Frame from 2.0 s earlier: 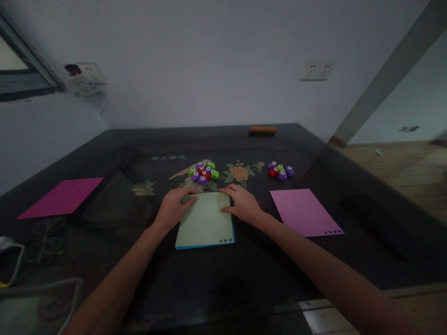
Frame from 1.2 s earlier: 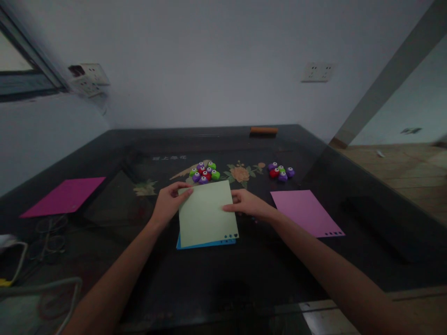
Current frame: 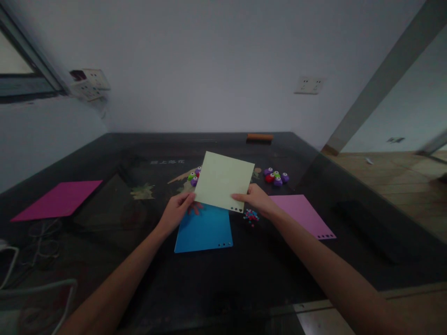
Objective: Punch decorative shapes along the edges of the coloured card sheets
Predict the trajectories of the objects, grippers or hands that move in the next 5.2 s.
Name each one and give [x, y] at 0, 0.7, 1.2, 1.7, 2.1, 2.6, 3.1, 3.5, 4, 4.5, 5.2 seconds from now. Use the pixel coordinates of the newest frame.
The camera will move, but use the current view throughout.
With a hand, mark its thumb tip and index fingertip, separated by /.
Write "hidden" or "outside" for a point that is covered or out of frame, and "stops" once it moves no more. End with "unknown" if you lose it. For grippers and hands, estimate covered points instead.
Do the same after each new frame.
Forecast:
pale green card sheet: [224, 181] [263, 176] [267, 174] [266, 175] [265, 175] [267, 174] [269, 173] [269, 171] [266, 173] [259, 175] [258, 176]
purple craft punch: [202, 185] [202, 185] [202, 185] [208, 182] [220, 185] [229, 184] [243, 195] [251, 202] stops
left hand: [198, 194]/[200, 204] [200, 188]/[202, 181] [203, 191]/[204, 186] [213, 187]/[211, 179] [228, 188]/[228, 181] [232, 187]/[232, 182] [249, 199]/[247, 193] [255, 204]/[254, 200] [255, 205]/[254, 201] [254, 203]/[254, 202] [255, 204]/[253, 206]
right hand: [233, 197]/[231, 193] [265, 194]/[264, 192] [266, 192]/[266, 192] [265, 193]/[265, 193] [265, 193]/[265, 193] [266, 192]/[265, 191] [266, 192]/[266, 191] [265, 192]/[266, 195] [264, 194]/[263, 194] [260, 197]/[258, 196] [258, 199]/[257, 197]

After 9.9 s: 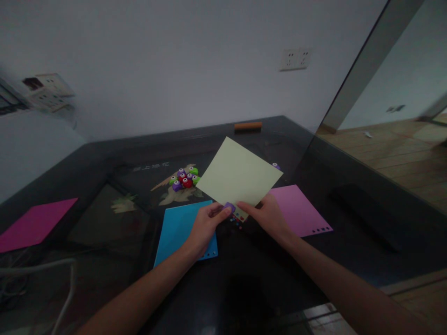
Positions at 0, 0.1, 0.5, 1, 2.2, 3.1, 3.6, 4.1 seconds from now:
left hand: [232, 208]/[235, 209] [232, 208]/[235, 210] [233, 208]/[236, 208] [233, 208]/[236, 207] [234, 209]/[236, 207] [234, 211]/[236, 208] [235, 212]/[235, 207] [234, 217]/[226, 200]

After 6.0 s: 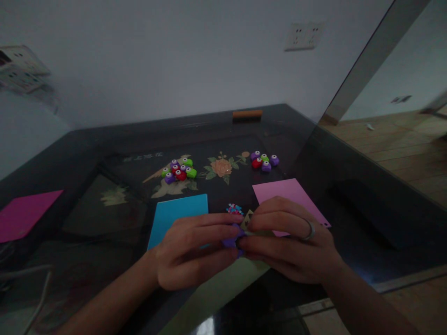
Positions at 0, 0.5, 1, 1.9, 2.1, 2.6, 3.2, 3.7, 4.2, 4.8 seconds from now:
pale green card sheet: [220, 289] [218, 291] [211, 284] [218, 287] [222, 287] [227, 287] [239, 281] [236, 270] [243, 249] [278, 220]
purple craft punch: [234, 237] [233, 236] [231, 232] [235, 233] [235, 233] [235, 234] [233, 231] [233, 228] [226, 221] [229, 207]
right hand: [249, 249]/[241, 245] [248, 248]/[239, 242] [245, 241]/[238, 236] [247, 240]/[242, 236] [248, 240]/[242, 236] [248, 240]/[241, 236] [249, 239]/[239, 232] [248, 240]/[246, 225] [255, 211]/[249, 189] [281, 176]/[278, 172]

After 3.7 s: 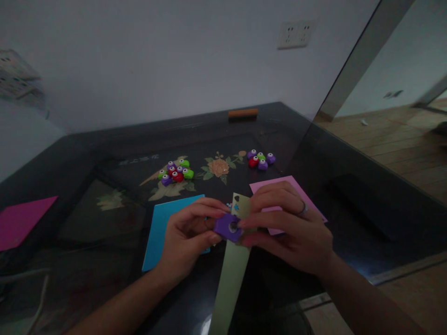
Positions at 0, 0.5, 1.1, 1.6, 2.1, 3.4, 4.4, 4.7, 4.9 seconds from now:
pale green card sheet: [232, 268] [240, 247] [274, 217] [257, 180] [304, 159] [255, 151] [257, 151] [260, 150] [273, 144]
purple craft punch: [228, 227] [222, 220] [225, 206] [223, 202] [224, 201] [223, 246] [218, 217] [214, 213] [209, 210]
left hand: [222, 235]/[221, 217] [215, 225]/[214, 210] [220, 201]/[226, 198] [226, 206]/[228, 194] [226, 209]/[227, 192] [229, 256]/[230, 233] [222, 218]/[223, 215] [215, 212]/[218, 203] [213, 214]/[215, 202]
right hand: [243, 238]/[241, 224] [251, 209]/[244, 188] [276, 174]/[273, 169] [280, 170]/[268, 148] [280, 160]/[277, 161] [279, 159]/[279, 159] [280, 158]/[280, 158] [282, 157]/[281, 157] [293, 154]/[294, 152]

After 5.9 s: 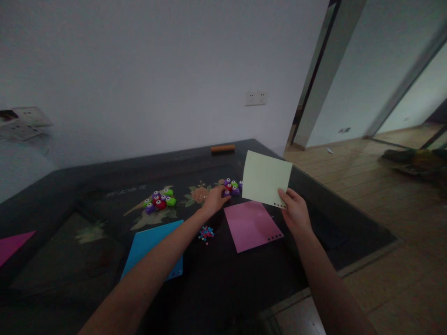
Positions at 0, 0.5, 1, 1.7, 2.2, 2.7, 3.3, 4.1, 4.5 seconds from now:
pale green card sheet: [266, 179] [266, 178] [243, 194] [246, 207] [250, 220] stops
left hand: [229, 197]/[229, 192] [228, 194]/[226, 187] [224, 200]/[223, 200] [228, 214]/[222, 198] [232, 228]/[236, 229] [237, 243]/[241, 226] [227, 225]/[226, 205] [228, 216]/[226, 204] [228, 220]/[227, 204]
right hand: [277, 190]/[278, 189] [278, 189]/[279, 188] [260, 197]/[261, 196] [262, 199]/[263, 196] [263, 209]/[264, 204] [264, 211]/[264, 206] [269, 206]/[266, 202] stops

